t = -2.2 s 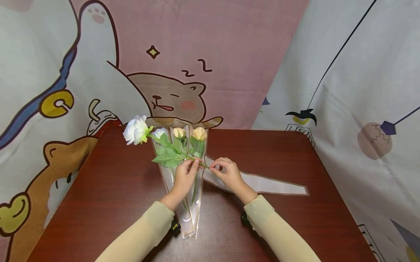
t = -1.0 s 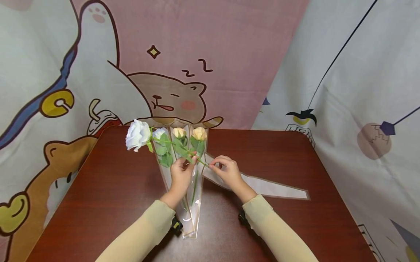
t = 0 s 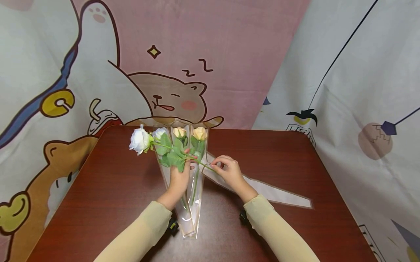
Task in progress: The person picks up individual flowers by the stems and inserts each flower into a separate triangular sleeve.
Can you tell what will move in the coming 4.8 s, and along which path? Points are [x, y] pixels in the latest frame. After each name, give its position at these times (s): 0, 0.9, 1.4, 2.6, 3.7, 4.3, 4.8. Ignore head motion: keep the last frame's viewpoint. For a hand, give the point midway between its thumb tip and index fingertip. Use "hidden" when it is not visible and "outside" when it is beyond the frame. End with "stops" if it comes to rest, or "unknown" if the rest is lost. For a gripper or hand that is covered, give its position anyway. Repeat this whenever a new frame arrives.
pale blue-white rose with leafy stem: [178, 152] [179, 150] [182, 154] [184, 153] [190, 156] [195, 159] [194, 161]
clear triangular sleeve with gold border: [253, 187] [254, 187] [250, 178] [253, 185] [250, 178] [252, 180] [249, 176]

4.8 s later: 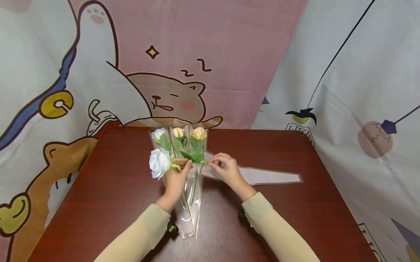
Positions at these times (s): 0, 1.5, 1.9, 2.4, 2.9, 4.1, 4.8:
pale blue-white rose with leafy stem: [194, 161] [201, 162] [202, 162] [201, 162] [204, 164] [211, 165] [215, 164]

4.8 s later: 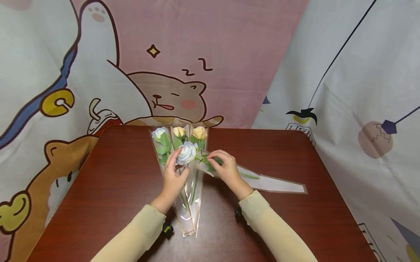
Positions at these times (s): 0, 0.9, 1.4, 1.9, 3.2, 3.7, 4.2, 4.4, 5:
pale blue-white rose with leafy stem: [215, 163] [221, 164] [222, 165] [225, 167] [236, 169] [239, 171] [240, 171] [240, 171] [237, 169]
left hand: [186, 159] [193, 163] [193, 163] [195, 163] [203, 167] [204, 167] [202, 173] [201, 169] [195, 166]

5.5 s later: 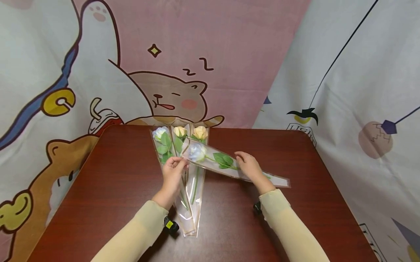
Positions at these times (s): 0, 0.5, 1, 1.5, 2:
pale blue-white rose with leafy stem: [227, 164] [220, 159] [211, 146] [213, 142] [214, 159]
clear triangular sleeve with gold border: [231, 166] [222, 161] [211, 148] [213, 147] [212, 173]
left hand: [186, 160] [183, 147] [210, 161] [205, 153] [207, 163]
right hand: [237, 155] [236, 159] [228, 149] [225, 154] [224, 165]

